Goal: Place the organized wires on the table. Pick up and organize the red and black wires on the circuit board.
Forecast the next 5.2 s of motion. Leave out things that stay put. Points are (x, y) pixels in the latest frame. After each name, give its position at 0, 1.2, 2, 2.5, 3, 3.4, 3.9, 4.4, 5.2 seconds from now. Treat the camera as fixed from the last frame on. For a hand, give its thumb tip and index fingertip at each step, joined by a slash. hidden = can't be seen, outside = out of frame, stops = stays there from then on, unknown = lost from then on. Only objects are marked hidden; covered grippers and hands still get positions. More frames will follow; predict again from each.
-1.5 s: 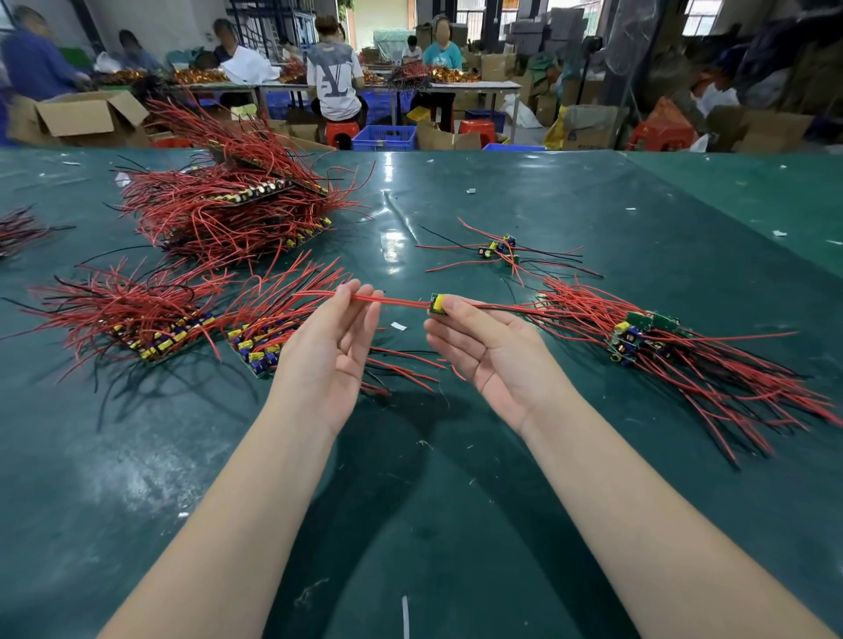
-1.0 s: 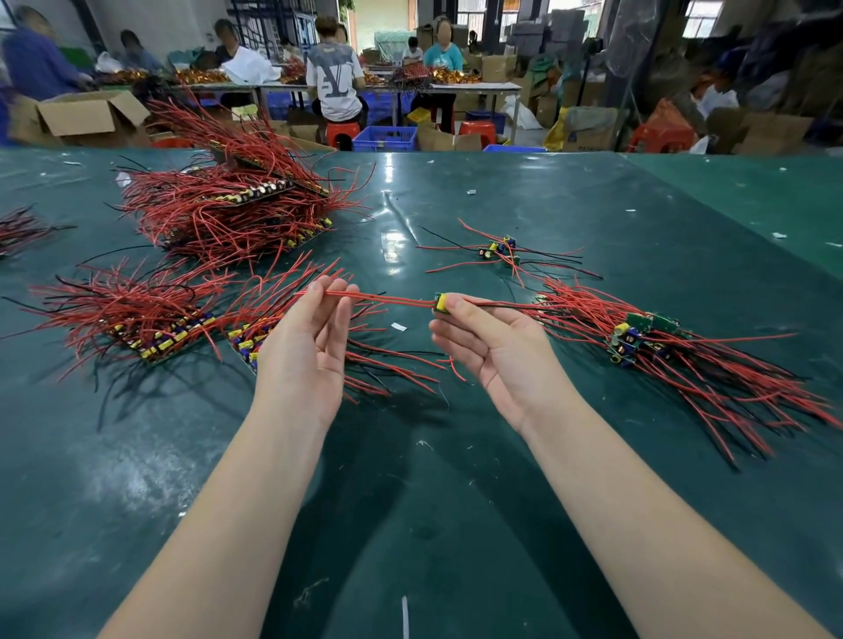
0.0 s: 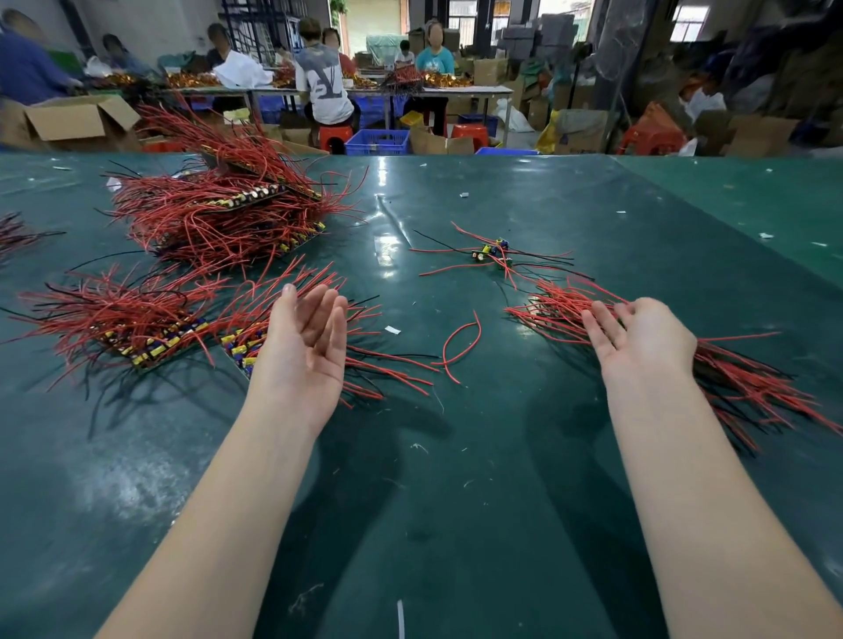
small circuit board with red and black wires: hidden (326, 346) (352, 325) (371, 310) (414, 337) (420, 336) (421, 320) (405, 304) (394, 316)
left hand: (297, 282)/(326, 292) (276, 348)/(306, 310) (327, 325)/(317, 341) (366, 307)/(377, 317) (414, 329)/(429, 341) (414, 323)/(431, 341) (413, 316)/(417, 318) (389, 295)/(400, 292) (383, 307)/(381, 293)
right hand: (629, 310)/(620, 295) (608, 292)/(615, 277) (528, 304)/(519, 284) (508, 305)/(497, 291) (418, 339)/(416, 322) (429, 328)/(424, 322) (429, 320)/(428, 316) (418, 312)/(418, 302) (403, 329)/(401, 318)

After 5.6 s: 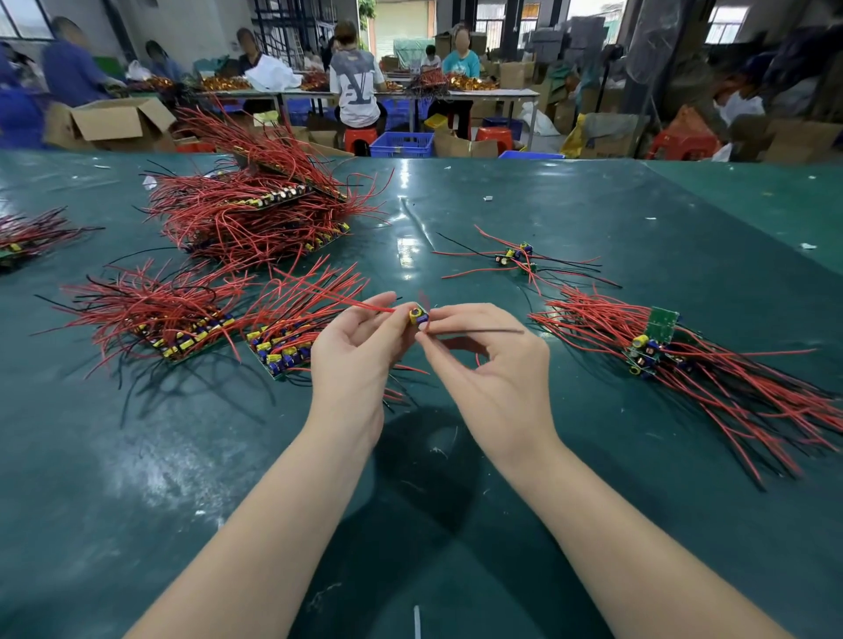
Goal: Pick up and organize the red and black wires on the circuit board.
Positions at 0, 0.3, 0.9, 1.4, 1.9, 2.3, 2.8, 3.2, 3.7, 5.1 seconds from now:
small circuit board with red and black wires: (418, 318) (432, 315) (442, 305) (443, 305) (444, 312) (440, 317) (440, 317) (445, 321) (438, 328) (446, 315)
left hand: (405, 308)/(397, 295) (418, 313)/(426, 308) (420, 307)/(422, 299) (406, 299)/(421, 293) (407, 307)/(416, 298) (401, 300)/(406, 297) (391, 293)/(400, 292) (383, 292)/(394, 288) (378, 290)/(384, 288) (350, 287)/(354, 286)
right hand: (423, 335)/(422, 327) (448, 318)/(447, 312) (468, 305)/(475, 300) (466, 308)/(488, 299) (442, 320)/(450, 294) (441, 324)/(440, 314) (442, 320)/(441, 314) (450, 320)/(446, 318) (446, 330)/(436, 326) (465, 315)/(458, 309)

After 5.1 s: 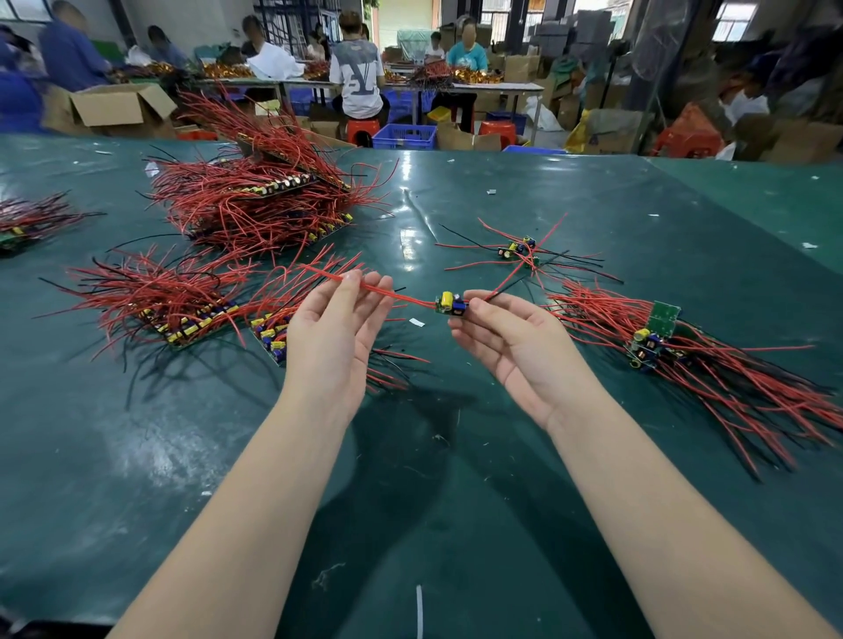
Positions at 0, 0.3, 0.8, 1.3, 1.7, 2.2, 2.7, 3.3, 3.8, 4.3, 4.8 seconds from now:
small circuit board with red and black wires: (450, 304) (445, 314) (444, 308) (443, 310) (452, 314) (448, 315) (448, 313) (434, 303) (430, 307) (426, 304) (419, 295)
left hand: (356, 275)/(360, 274) (432, 305)/(436, 302) (434, 305)/(445, 302) (433, 308)/(441, 305) (440, 313)/(448, 308) (444, 316)/(444, 306) (441, 316)/(445, 308) (423, 302)/(431, 297) (420, 305)/(427, 302) (416, 302)/(422, 299) (414, 292)/(421, 299)
right hand: (470, 305)/(463, 299) (459, 310)/(458, 298) (469, 304)/(478, 294) (476, 299)/(487, 290) (482, 297)/(488, 290) (479, 310)/(492, 304) (479, 304)/(489, 299) (495, 286)/(488, 286) (525, 286)/(525, 283) (537, 260)/(532, 262) (536, 276)/(533, 281)

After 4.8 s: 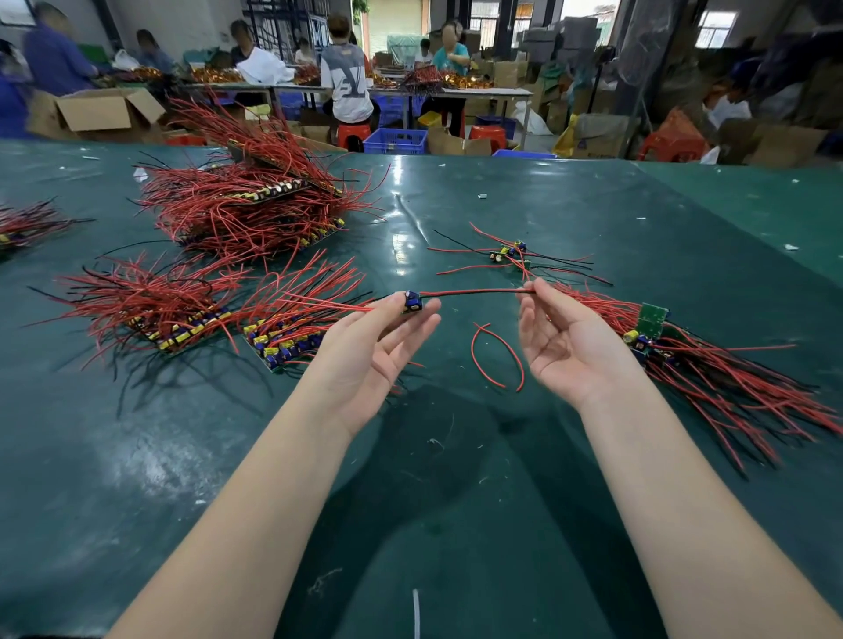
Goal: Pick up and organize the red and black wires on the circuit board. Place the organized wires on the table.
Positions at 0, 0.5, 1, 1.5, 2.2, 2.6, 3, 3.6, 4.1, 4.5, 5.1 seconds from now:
small circuit board with red and black wires: (411, 302) (402, 294) (412, 291) (407, 309) (406, 300) (419, 298) (439, 320) (628, 295) (628, 304) (629, 312) (630, 323)
panel of joined circuit boards with wires: (285, 345) (285, 345) (285, 345) (285, 345) (285, 345) (285, 345) (285, 345) (285, 345) (285, 345) (289, 334) (370, 353)
left hand: (406, 298)/(414, 305) (400, 288)/(408, 292) (405, 287)/(420, 286) (398, 305)/(403, 303) (399, 295)/(402, 293) (405, 296)/(415, 290) (418, 301)/(438, 293) (423, 309)/(446, 309) (403, 287)/(434, 291) (295, 340)/(331, 318) (409, 337)/(417, 331)
right hand: (527, 282)/(524, 286) (510, 295)/(512, 300) (518, 287)/(518, 286) (543, 270)/(542, 272) (537, 277)/(535, 283) (465, 308)/(446, 308) (437, 328)/(434, 312) (632, 291)/(624, 302) (618, 315)/(619, 308) (577, 310)/(575, 304) (534, 307)/(535, 304)

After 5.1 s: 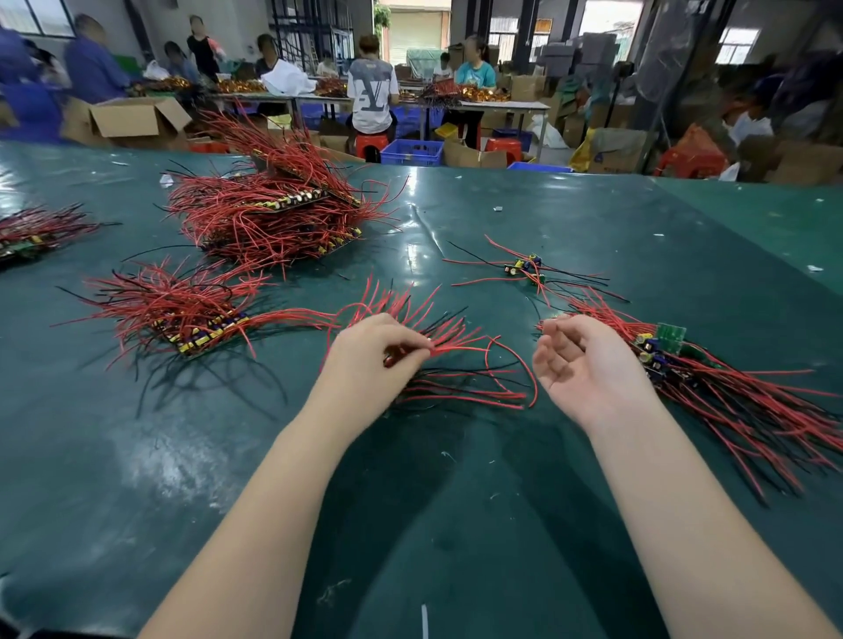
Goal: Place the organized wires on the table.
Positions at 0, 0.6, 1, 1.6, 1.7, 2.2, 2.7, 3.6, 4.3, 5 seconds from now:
panel of joined circuit boards with wires: (385, 362) (377, 386) (376, 384) (433, 343) (450, 346) (462, 338) (465, 346) (469, 348) (470, 347) (469, 361)
narrow strip of circuit boards with wires: hidden hidden hidden (407, 331) (423, 334) (434, 324) (436, 338) (438, 343) (437, 343) (342, 312)
left hand: (424, 348)/(432, 343) (363, 329)/(302, 287) (356, 331)/(336, 306) (383, 294)/(368, 272) (407, 306)/(382, 272) (398, 305)/(423, 299) (409, 306)/(442, 323) (444, 324)/(457, 336) (442, 324)/(455, 330) (332, 301)/(341, 305)
right hand: (549, 322)/(550, 320) (562, 320)/(565, 315) (536, 308)/(538, 302) (437, 336)/(424, 334) (449, 335)/(443, 323) (469, 334)/(465, 329) (460, 344)/(462, 331) (456, 345)/(456, 336) (475, 348)/(464, 340) (461, 350)/(456, 348)

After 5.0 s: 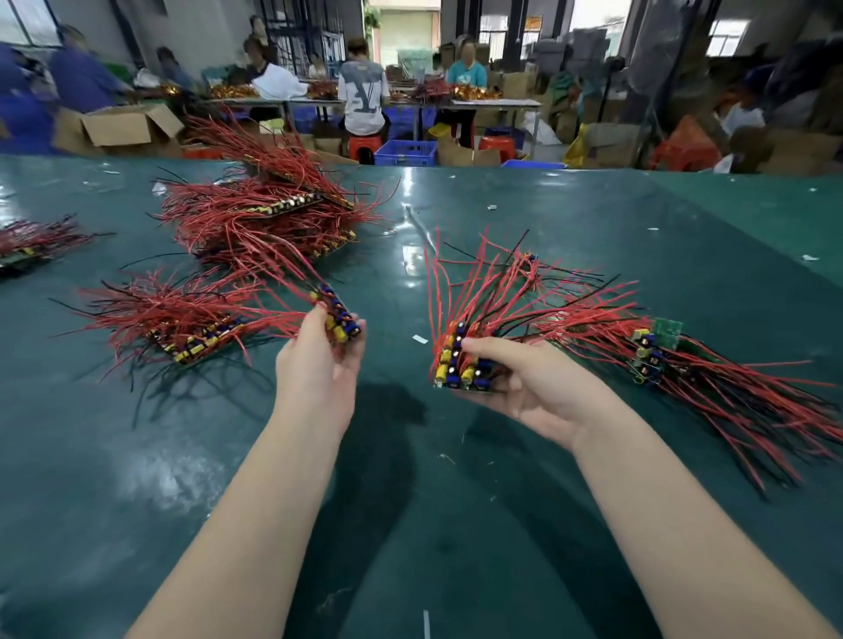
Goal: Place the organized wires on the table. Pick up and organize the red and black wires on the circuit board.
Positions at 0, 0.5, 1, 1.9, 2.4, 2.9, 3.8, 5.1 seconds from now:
panel of joined circuit boards with wires: (465, 360) (349, 337) (311, 339) stops
narrow strip of circuit boards with wires: (336, 315) (288, 294) (385, 300) (438, 338) (451, 337) (406, 354) hidden hidden
small circuit board with red and black wires: (346, 332) (305, 316) (376, 326) (416, 346) (382, 317) (358, 303) (433, 340) (449, 335)
left hand: (326, 304)/(335, 308) (279, 290)/(283, 291) (379, 303)/(389, 280) (424, 330)/(427, 333) (381, 300)/(386, 309) (346, 283)/(353, 286) (417, 327)/(422, 333) (442, 332)/(439, 312)
right hand: (456, 349)/(451, 348) (320, 339)/(318, 327) (409, 300)/(397, 288) (450, 336)/(441, 332) (457, 332)/(448, 332) (414, 362)/(429, 317) (441, 339)/(442, 330) (460, 320)/(481, 325)

